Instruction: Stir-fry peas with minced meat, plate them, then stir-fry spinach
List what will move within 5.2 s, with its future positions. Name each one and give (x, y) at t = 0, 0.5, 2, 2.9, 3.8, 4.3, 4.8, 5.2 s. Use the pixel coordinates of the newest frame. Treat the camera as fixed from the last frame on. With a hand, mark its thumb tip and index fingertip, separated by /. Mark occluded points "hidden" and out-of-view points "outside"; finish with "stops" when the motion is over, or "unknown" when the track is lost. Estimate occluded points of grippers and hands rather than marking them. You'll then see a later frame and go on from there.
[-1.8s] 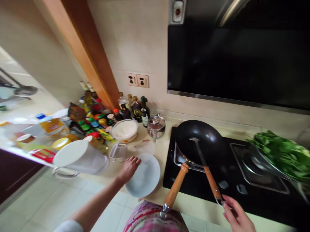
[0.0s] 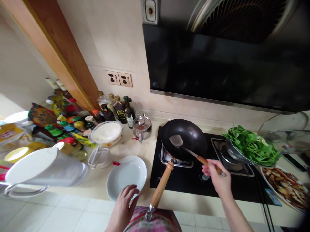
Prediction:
metal spatula with wooden handle: (197, 157) (206, 163) (193, 171) (198, 171) (241, 186) (227, 175) (158, 147) (111, 128)
left hand: (137, 195)/(139, 194) (156, 216)/(155, 197) (150, 164)/(148, 166) (147, 203)/(147, 203) (149, 203)/(149, 203) unknown
right hand: (210, 161)/(209, 162) (216, 168)/(215, 167) (197, 198)/(197, 188) (203, 195)/(200, 186) (260, 219)/(262, 214) (250, 205)/(249, 197) unknown

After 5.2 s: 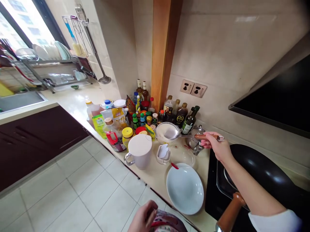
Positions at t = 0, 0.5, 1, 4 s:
metal spatula with wooden handle: (194, 136) (186, 132) (185, 134) (201, 148)
lump of white lard: hidden hidden (164, 131) (174, 120)
left hand: (159, 209)/(157, 214) (150, 197)/(149, 204) (149, 197)/(148, 202) (158, 196)/(156, 199)
right hand: (204, 133)/(204, 134) (195, 128)/(195, 129) (194, 133)/(194, 133) (219, 160)/(218, 158)

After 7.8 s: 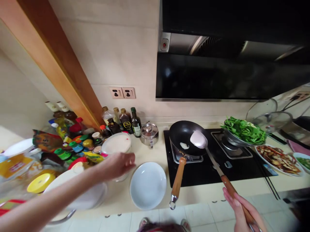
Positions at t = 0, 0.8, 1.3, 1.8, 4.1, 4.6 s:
metal spatula with wooden handle: hidden (240, 162) (239, 160) (234, 160) (244, 172) (243, 172)
lump of white lard: (185, 146) (194, 146) (191, 136) (203, 143) hidden (212, 155)
left hand: (133, 164)/(131, 164) (199, 194)/(192, 193) (183, 172)/(174, 171) (184, 197)/(177, 195) unknown

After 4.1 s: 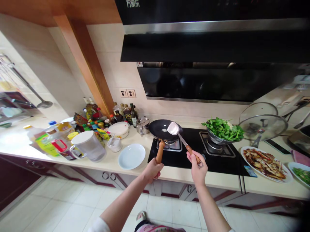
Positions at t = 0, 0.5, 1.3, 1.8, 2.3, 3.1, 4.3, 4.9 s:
metal spatula with wooden handle: (186, 146) (185, 145) (185, 145) (185, 147) (184, 146) (180, 144) (183, 145) (188, 147)
lump of white lard: hidden (168, 133) (169, 133) (170, 133) (172, 135) (162, 126) hidden hidden

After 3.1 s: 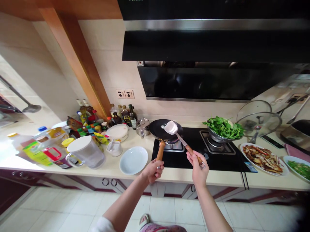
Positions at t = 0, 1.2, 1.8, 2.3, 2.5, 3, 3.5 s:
metal spatula with wooden handle: (186, 146) (190, 147) (195, 149) (189, 146) (188, 148) (194, 148) (197, 145)
lump of white lard: (163, 127) hidden hidden hidden hidden (177, 133) (177, 133)
left hand: (166, 162)/(160, 163) (175, 165)/(169, 166) (175, 171)/(169, 171) (160, 161)/(167, 168) (162, 174)/(166, 180) (201, 151)/(200, 155) (205, 149)/(201, 154)
right hand: (195, 155)/(194, 152) (198, 156)/(198, 153) (203, 158)/(201, 155) (197, 155)/(196, 153) (197, 157)/(196, 154) (207, 158)/(201, 155) (228, 156)/(222, 154)

